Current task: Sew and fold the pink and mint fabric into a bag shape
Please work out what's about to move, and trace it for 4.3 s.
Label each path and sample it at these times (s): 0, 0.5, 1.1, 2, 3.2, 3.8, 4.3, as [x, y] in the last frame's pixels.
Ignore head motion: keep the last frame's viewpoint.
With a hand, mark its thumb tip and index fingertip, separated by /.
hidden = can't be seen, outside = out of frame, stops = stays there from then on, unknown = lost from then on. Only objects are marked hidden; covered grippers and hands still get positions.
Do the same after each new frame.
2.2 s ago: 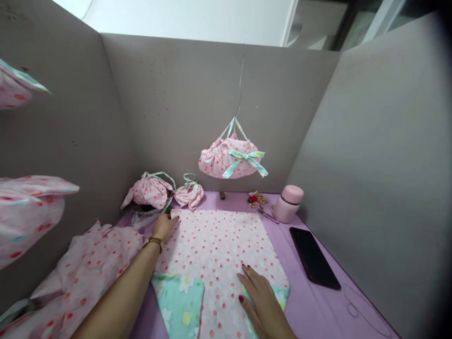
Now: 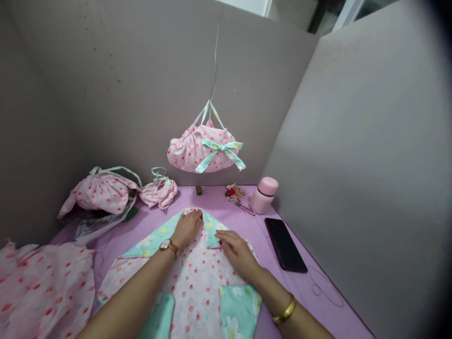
pink dotted and mint floral fabric square: [195, 269] [198, 269] [197, 268] [192, 277] stops
left hand: [201, 219]/[204, 213] [211, 225]/[208, 212] [202, 220]/[196, 208] [179, 334]/[183, 289] [180, 331]/[185, 300] outside outside
right hand: [225, 241]/[215, 235] [230, 250]/[228, 231] [226, 257]/[223, 236] [223, 334]/[213, 291] [258, 287]/[251, 283] [260, 282]/[258, 288] [258, 283]/[258, 283]

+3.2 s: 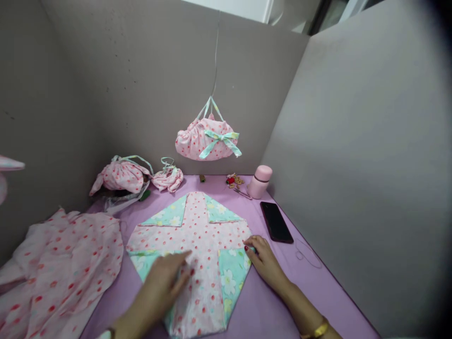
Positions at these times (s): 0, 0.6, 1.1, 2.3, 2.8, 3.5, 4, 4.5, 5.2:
left hand: [188, 268]/[191, 252] [229, 307]/[232, 285] [213, 295]/[221, 282] [185, 218]/[192, 213] [205, 201]/[207, 198] [215, 203]/[216, 196] [217, 206]/[214, 196] [203, 203]/[196, 195] [193, 200]/[188, 192]
right hand: [249, 246]/[244, 246] [251, 244]/[249, 250] [250, 245]/[250, 246] [212, 226]/[211, 211] [211, 232]/[210, 216] [212, 229]/[210, 217] [222, 223]/[232, 210] unknown

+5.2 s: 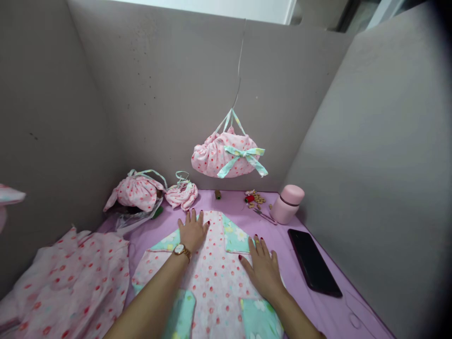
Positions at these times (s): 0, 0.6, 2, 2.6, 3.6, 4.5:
left hand: [207, 222]/[203, 211] [187, 246]/[188, 231] [231, 264]/[234, 244] [249, 302]/[246, 305] [206, 239]/[201, 224] [221, 221]/[220, 213]
right hand: [242, 255]/[250, 238] [243, 256]/[251, 238] [263, 244]/[256, 234] [276, 241]/[267, 234] [241, 264]/[240, 243] [240, 264]/[240, 243]

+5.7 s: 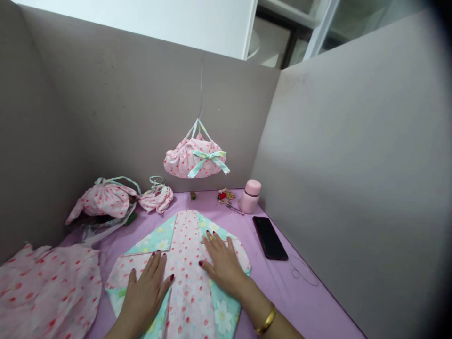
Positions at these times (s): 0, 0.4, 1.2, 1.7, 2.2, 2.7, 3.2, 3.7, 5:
sewing needle with thread: [300, 274] [300, 274] [300, 274] [295, 262] [212, 292] [213, 273] [225, 271] [221, 270] [219, 269]
left hand: [166, 275]/[165, 255] [192, 295]/[198, 270] [209, 323]/[220, 298] [209, 325]/[219, 298] [216, 311]/[219, 307] [187, 291]/[186, 301] [187, 291]/[185, 302] [184, 288]/[180, 300] [174, 295]/[174, 306]
right hand: [202, 263]/[203, 239] [202, 268]/[198, 248] [264, 250]/[258, 245] [299, 258]/[294, 259] [210, 269]/[213, 273] [238, 244]/[242, 248] [263, 241]/[267, 246] [259, 243]/[263, 248] [259, 240]/[263, 246]

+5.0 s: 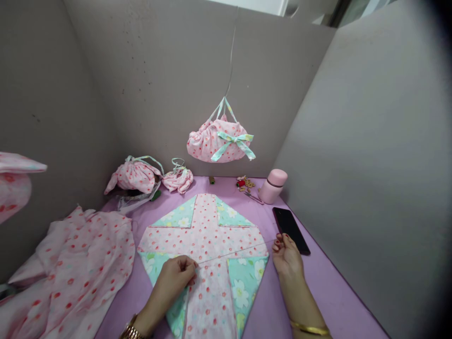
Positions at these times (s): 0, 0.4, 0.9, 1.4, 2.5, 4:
sewing needle with thread: [237, 251] [236, 251] [242, 252] [213, 268] [194, 248] [206, 247]
left hand: [195, 266]/[195, 275] [196, 263]/[196, 272] [195, 260]/[196, 268] [217, 287]/[218, 256] [180, 262]/[184, 260] [178, 267]/[184, 264]
right hand: [281, 231]/[284, 237] [278, 232]/[282, 237] [280, 232]/[284, 237] [219, 262]/[219, 266] [209, 252]/[208, 253] [195, 264]/[189, 271]

